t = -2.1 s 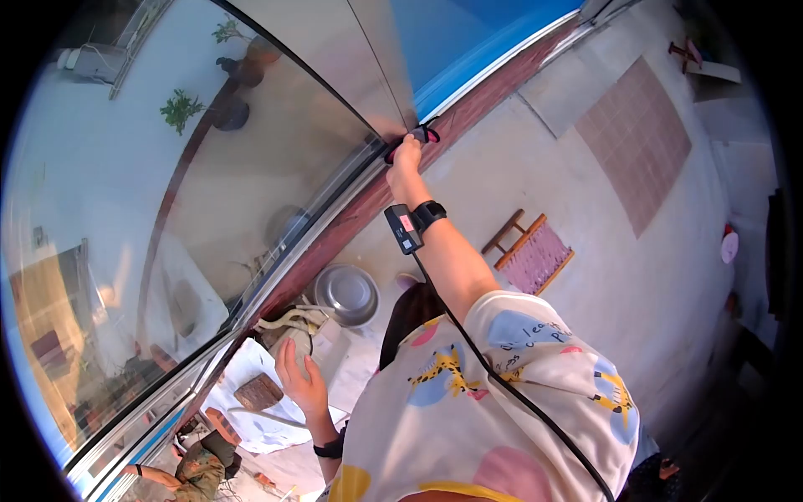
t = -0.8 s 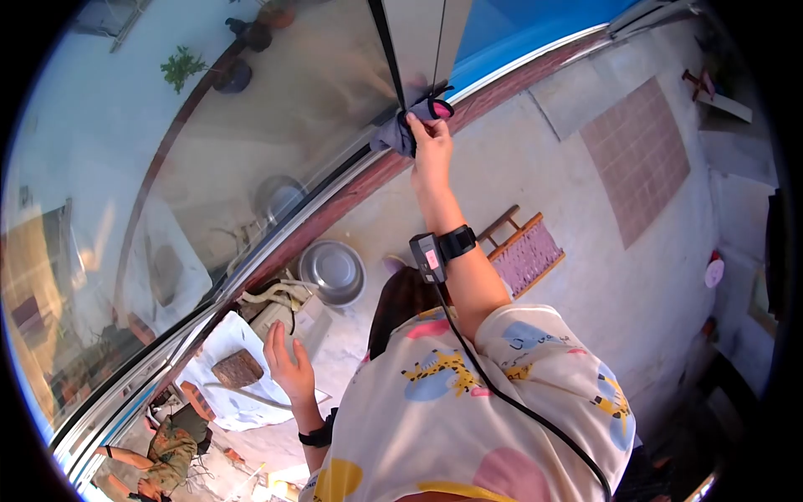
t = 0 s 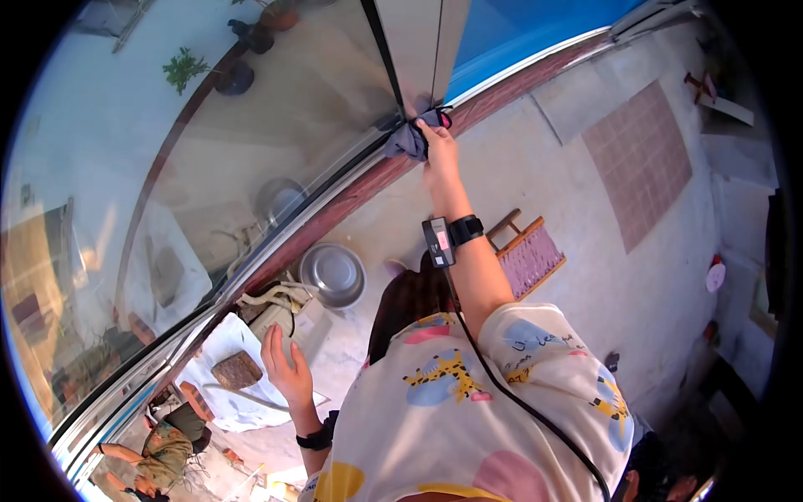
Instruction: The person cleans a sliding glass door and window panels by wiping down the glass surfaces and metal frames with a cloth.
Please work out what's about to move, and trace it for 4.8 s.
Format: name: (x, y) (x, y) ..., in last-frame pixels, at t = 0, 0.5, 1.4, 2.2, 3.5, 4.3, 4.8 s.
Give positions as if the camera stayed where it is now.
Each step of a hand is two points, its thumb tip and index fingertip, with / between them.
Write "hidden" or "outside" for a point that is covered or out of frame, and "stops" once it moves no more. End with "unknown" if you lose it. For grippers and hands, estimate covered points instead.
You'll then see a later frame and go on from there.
gray cleaning cloth with black trim and pink lining: (414, 136) (420, 129) (399, 143) (417, 139) (416, 140) (415, 138) (418, 108)
left hand: (291, 347)/(279, 330) (293, 342)/(280, 326) (293, 351)/(282, 335) (303, 369)/(290, 356) (319, 350)/(303, 334) (319, 339)/(304, 322) (317, 336)/(301, 320)
right hand: (421, 123)/(422, 127) (427, 114)/(429, 118) (407, 126)/(411, 130) (413, 125)/(417, 118) (418, 127)/(418, 124) (417, 108)/(420, 109) (408, 93)/(416, 93)

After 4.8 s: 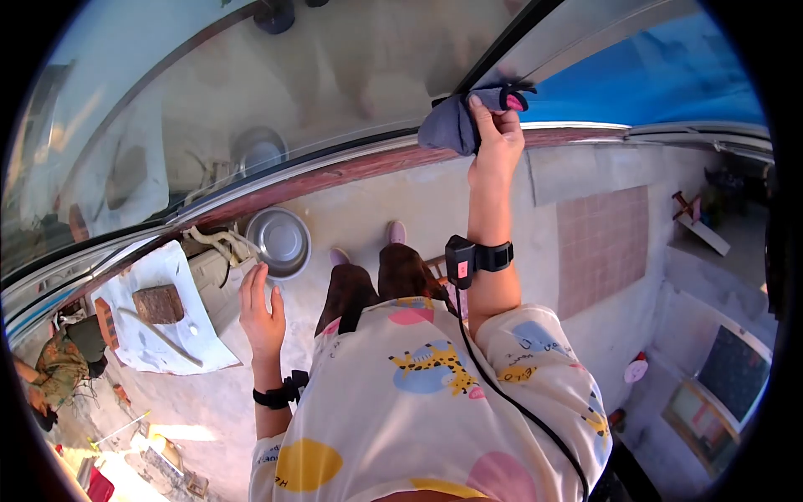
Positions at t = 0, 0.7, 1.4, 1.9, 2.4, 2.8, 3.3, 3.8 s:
gray cleaning cloth with black trim and pink lining: (467, 119) (484, 105) (471, 115) (451, 137) (355, 160) (253, 190) (173, 288) (218, 287)
left hand: (274, 288)/(266, 266) (267, 291)/(258, 269) (255, 299)/(245, 279) (256, 304)/(245, 284) (239, 352)/(222, 337) (209, 382)/(195, 372) (187, 332)/(176, 318) (192, 293)/(195, 292)
right hand: (467, 104)/(472, 107) (504, 65)/(523, 71) (489, 83)/(507, 83) (457, 131)/(461, 133) (358, 151)/(372, 155) (245, 187)/(261, 185) (169, 271)/(166, 274) (218, 270)/(227, 270)

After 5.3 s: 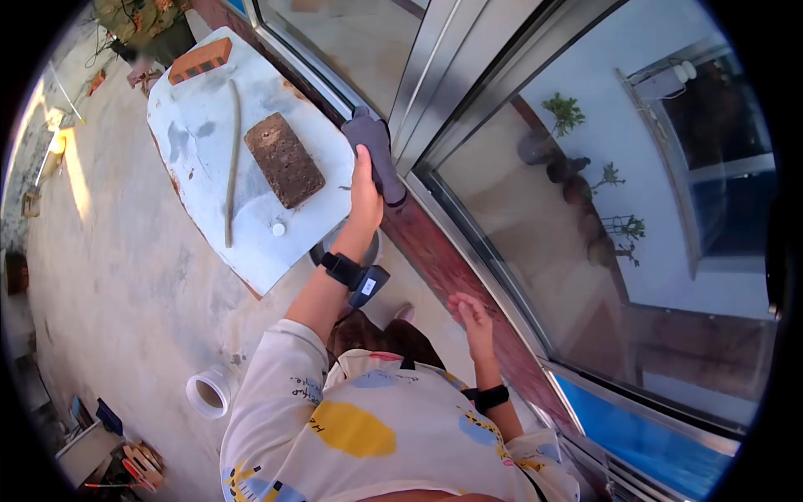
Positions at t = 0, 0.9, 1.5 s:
right hand: (465, 315)/(460, 307) (480, 335)/(474, 329) (456, 337)/(454, 331)

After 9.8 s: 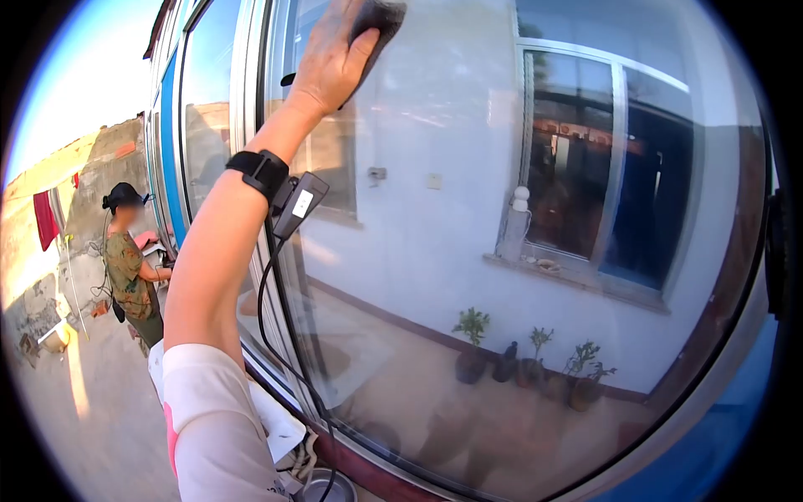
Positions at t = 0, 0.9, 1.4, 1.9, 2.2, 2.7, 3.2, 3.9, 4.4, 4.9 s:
gray cleaning cloth with black trim and pink lining: (374, 28) (300, 323) (392, 288) (421, 252) (441, 93) (534, 470) (750, 272) (632, 437) hidden (640, 457)
left hand: outside (310, 301)/(276, 283) (402, 361)/(404, 325) (417, 235)/(429, 178) (477, 91)/(457, 24) (505, 462)/(553, 463) (747, 322)/(767, 255) (614, 425)/(666, 399) unknown
right hand: outside/(442, 496) outside outside outside outside outside outside outside outside outside

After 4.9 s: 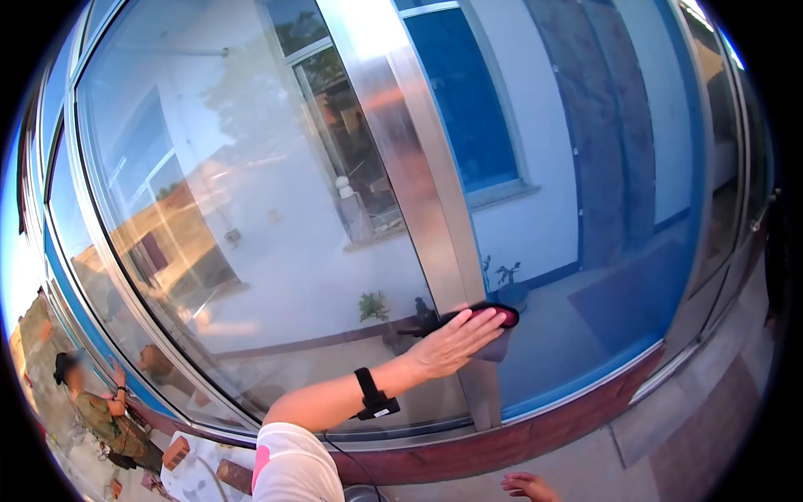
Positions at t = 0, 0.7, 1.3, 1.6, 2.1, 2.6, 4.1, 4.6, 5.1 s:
gray cleaning cloth with black trim and pink lining: (483, 330) outside (422, 187) (450, 286) (418, 174) (401, 151) (357, 88) (426, 279) (460, 288)
left hand: (464, 370)/(498, 346) outside (438, 253)/(447, 199) (452, 318)/(469, 277) (440, 228)/(409, 134) (388, 360)/(397, 335) (467, 401)/(489, 376) (385, 426)/(396, 416) (360, 435)/(370, 428)
right hand: (513, 481)/(507, 477) (517, 452)/(512, 450) (518, 463)/(513, 461) (505, 410)/(497, 401) (419, 267)/(442, 203) (390, 182)/(400, 128) (369, 186)/(368, 146) (406, 274)/(409, 247) (432, 329)/(437, 307)

